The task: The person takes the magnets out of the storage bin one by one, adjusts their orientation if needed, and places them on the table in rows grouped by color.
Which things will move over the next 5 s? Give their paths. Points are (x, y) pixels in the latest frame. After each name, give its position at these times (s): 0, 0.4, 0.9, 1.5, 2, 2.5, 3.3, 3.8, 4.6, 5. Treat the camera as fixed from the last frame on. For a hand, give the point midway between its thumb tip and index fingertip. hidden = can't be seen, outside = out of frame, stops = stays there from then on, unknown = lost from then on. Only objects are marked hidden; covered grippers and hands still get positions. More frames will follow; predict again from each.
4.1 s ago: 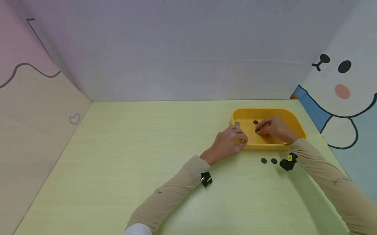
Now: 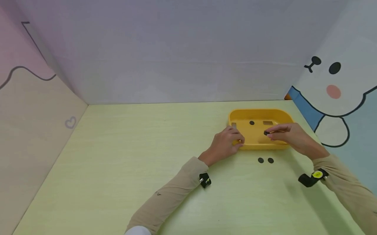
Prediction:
round black magnet: (266, 133) (270, 135) (273, 138) (278, 143) (282, 146) (283, 150) (285, 154) (285, 156) (282, 159) (281, 160)
right hand: (267, 133) (270, 135) (273, 139) (278, 144) (282, 147) (284, 150) (285, 154) (284, 157) (282, 159) (282, 160)

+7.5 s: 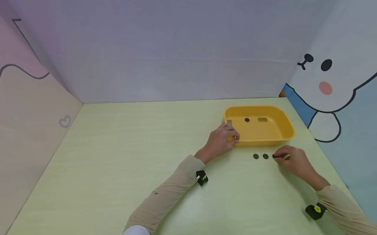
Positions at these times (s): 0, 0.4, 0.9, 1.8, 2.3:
right hand: (274, 158) (275, 157) (278, 148) (278, 130) (273, 122)

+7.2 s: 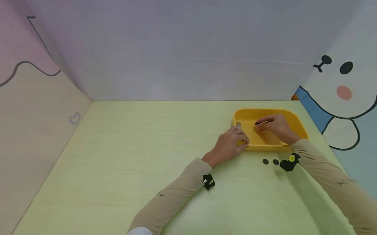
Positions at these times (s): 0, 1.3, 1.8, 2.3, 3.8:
round black magnet: (257, 123) (267, 125) (271, 127) (278, 131) (289, 140)
right hand: (256, 123) (266, 125) (271, 128) (278, 131) (289, 142)

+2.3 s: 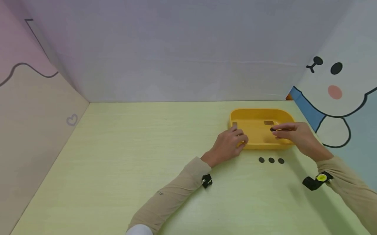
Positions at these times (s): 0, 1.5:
round black magnet: (273, 130) (284, 138)
right hand: (272, 130) (283, 140)

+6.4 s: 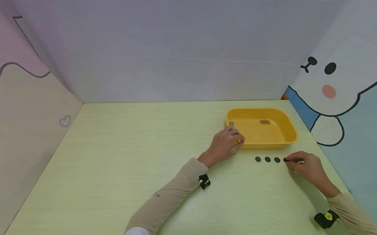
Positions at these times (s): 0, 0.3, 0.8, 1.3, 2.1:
right hand: (285, 162) (287, 161) (292, 153) (294, 146) (288, 133)

